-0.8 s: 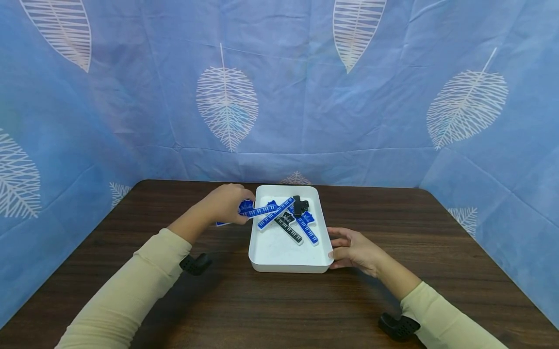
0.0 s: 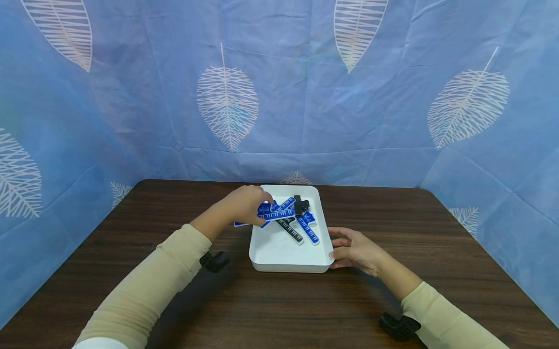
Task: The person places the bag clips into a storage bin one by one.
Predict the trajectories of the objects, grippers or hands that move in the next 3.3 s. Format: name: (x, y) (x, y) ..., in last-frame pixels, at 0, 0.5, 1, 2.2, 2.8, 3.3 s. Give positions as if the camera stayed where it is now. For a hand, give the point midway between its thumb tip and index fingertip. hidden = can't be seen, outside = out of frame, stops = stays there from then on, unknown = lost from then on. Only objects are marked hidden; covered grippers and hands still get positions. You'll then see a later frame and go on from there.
blue piano-key bag clip: (266, 214) (274, 218) (283, 221) (284, 230) stops
left hand: (276, 214) (285, 218) (291, 221) (293, 231) (294, 231) (288, 226)

